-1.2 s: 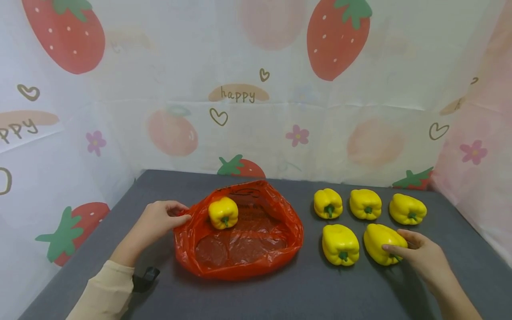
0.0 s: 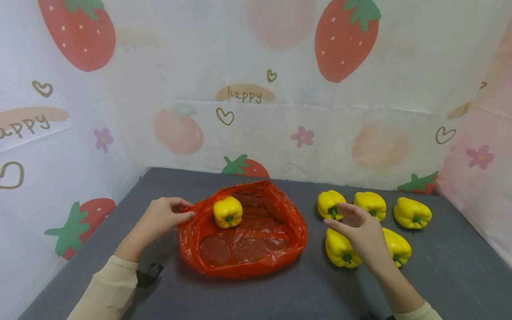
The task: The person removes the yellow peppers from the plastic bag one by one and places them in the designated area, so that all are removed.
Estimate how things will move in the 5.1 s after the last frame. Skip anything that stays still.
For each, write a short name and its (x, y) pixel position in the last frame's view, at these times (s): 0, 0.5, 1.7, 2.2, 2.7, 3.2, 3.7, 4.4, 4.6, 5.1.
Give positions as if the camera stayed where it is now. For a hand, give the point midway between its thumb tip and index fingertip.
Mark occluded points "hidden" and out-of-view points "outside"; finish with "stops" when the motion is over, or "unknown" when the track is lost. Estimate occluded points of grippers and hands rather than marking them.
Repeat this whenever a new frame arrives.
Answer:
yellow bell pepper: (228, 212) (228, 212) (227, 212) (227, 212) (236, 210) (250, 211) (274, 210) (297, 210) (305, 210) (330, 211)
right hand: (324, 206) (272, 205) (229, 201) (226, 201) (236, 201) (250, 203) (274, 201) (297, 201) (305, 201) (328, 203)

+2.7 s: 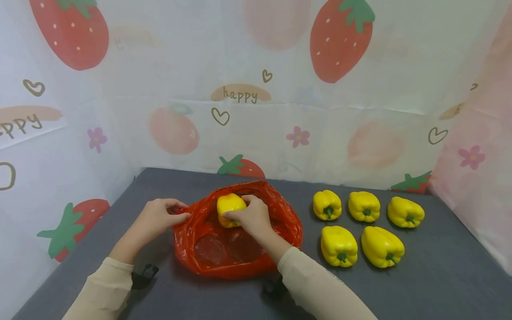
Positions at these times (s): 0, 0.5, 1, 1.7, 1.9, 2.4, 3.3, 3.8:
yellow bell pepper: (231, 210) (245, 211) (269, 210) (292, 210) (300, 210) (325, 211) (364, 212) (389, 216)
right hand: (231, 201) (245, 203) (269, 201) (292, 201) (300, 201) (323, 203) (360, 204) (384, 206)

